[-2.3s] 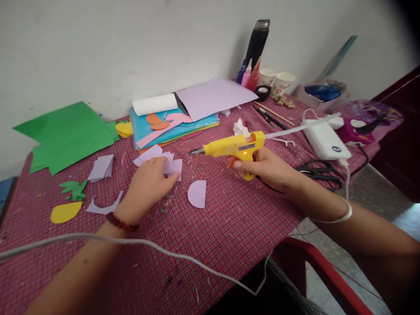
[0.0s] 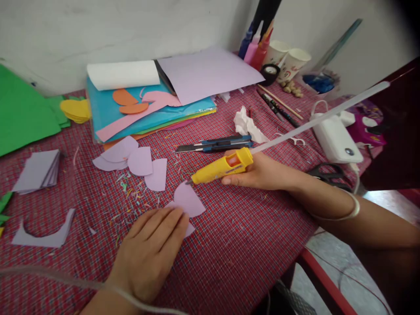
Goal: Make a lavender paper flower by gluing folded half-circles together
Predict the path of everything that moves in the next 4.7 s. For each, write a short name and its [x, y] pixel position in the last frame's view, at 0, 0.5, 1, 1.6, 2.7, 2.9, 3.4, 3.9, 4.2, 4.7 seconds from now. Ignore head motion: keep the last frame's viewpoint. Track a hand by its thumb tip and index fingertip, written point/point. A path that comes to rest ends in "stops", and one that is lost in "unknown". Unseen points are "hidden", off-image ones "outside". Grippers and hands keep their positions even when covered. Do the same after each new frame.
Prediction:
yellow hot glue gun: [223, 167] [223, 172] [230, 178] [230, 185] [222, 188] [224, 191] [229, 189] [220, 171] [230, 160] [228, 160]
folded lavender paper half-circle: [184, 225] [185, 227] [185, 226] [184, 225] [180, 220] [179, 220] [180, 219] [180, 219] [178, 218] [171, 215]
left hand: [172, 234]/[188, 220] [168, 239]/[187, 221] [167, 241]/[185, 222] [172, 235]/[185, 219] [174, 232]/[184, 221] [174, 232]/[184, 221] [173, 230]/[183, 222] [173, 230]/[185, 221] [170, 231]/[180, 222] [146, 234]/[177, 215]
right hand: [222, 185]/[221, 173] [220, 186]/[225, 178] [228, 194]/[230, 188] [227, 200]/[233, 193] [217, 203]/[229, 192] [221, 203]/[233, 196] [225, 202]/[234, 194] [215, 187]/[214, 177] [222, 178]/[222, 171] [224, 175]/[221, 169]

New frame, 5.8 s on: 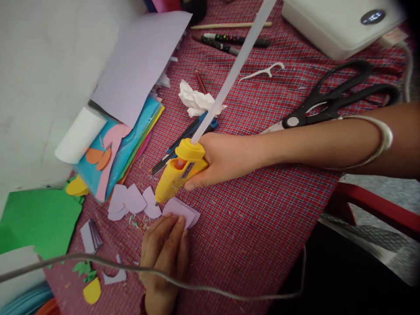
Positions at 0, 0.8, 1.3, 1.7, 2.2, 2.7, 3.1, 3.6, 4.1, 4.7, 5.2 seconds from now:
yellow hot glue gun: [177, 172] [179, 173] [178, 173] [180, 174] [188, 170] [189, 170] [192, 180] [195, 183] [200, 187] stops
left hand: [178, 233]/[186, 219] [182, 229]/[186, 220] [187, 226]/[188, 218] [189, 224]/[190, 218] [163, 227]/[162, 215] [140, 205]/[130, 195] [142, 201]/[137, 192] [146, 200]/[134, 191] [138, 202]/[140, 189] [153, 202]/[146, 191] [153, 201]/[142, 192]
right hand: [185, 186]/[181, 179] [185, 187]/[180, 179] [186, 187]/[180, 180] [187, 188]/[182, 180] [191, 187]/[187, 180] [194, 183]/[187, 181] [199, 187]/[193, 187] [202, 189]/[200, 189] [206, 195]/[202, 190] stops

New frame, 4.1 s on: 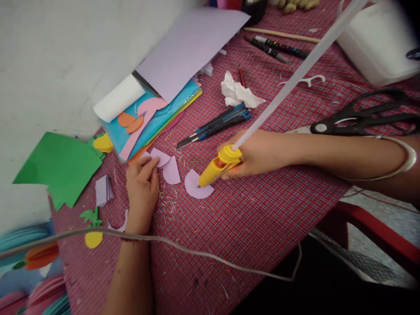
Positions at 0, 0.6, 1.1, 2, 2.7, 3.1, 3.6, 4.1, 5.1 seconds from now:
left hand: [156, 168]/[159, 159] [169, 172]/[163, 162] [169, 172]/[161, 162] [164, 169]/[160, 163] [161, 170]/[158, 169] stops
right hand: [224, 175]/[221, 169] [223, 175]/[223, 169] [224, 175]/[223, 170] [226, 176]/[225, 170] [227, 176]/[227, 171] [227, 176]/[228, 172] [226, 175]/[231, 172] stops

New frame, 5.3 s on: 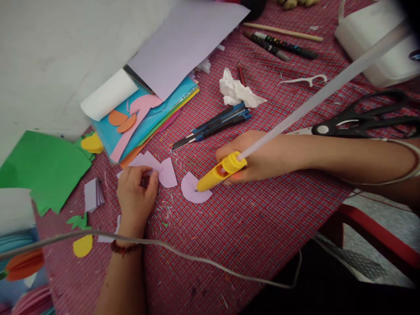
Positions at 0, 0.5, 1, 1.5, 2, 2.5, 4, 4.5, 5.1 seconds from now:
yellow hot glue gun: [222, 171] [222, 172] [223, 174] [223, 174] [223, 175] [216, 172] hidden hidden [198, 123]
right hand: [227, 180]/[232, 175] [226, 180]/[229, 176] [227, 179]/[227, 176] [229, 179]/[231, 176] [228, 179]/[231, 175] [224, 182]/[223, 177] unknown

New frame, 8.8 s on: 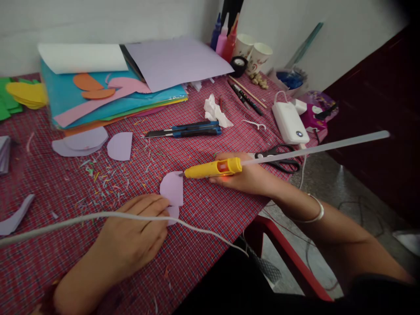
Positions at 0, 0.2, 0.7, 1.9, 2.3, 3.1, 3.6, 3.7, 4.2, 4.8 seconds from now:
yellow hot glue gun: [215, 169] [215, 171] [217, 185] [215, 182] [217, 195] [199, 206] [205, 198] [208, 168] [204, 170] [207, 165]
short folded lavender paper piece: [172, 188] [172, 189] [172, 188] [172, 190] [172, 190] [165, 193] [165, 196] [166, 196] [167, 193] [168, 192]
right hand: [209, 181]/[219, 174] [209, 183]/[221, 176] [213, 193]/[221, 187] [210, 194]/[221, 188] [212, 204]/[226, 199] [195, 193]/[204, 190] [202, 202]/[206, 195] [202, 193]/[210, 182] [198, 192]/[200, 182] [200, 185]/[197, 174]

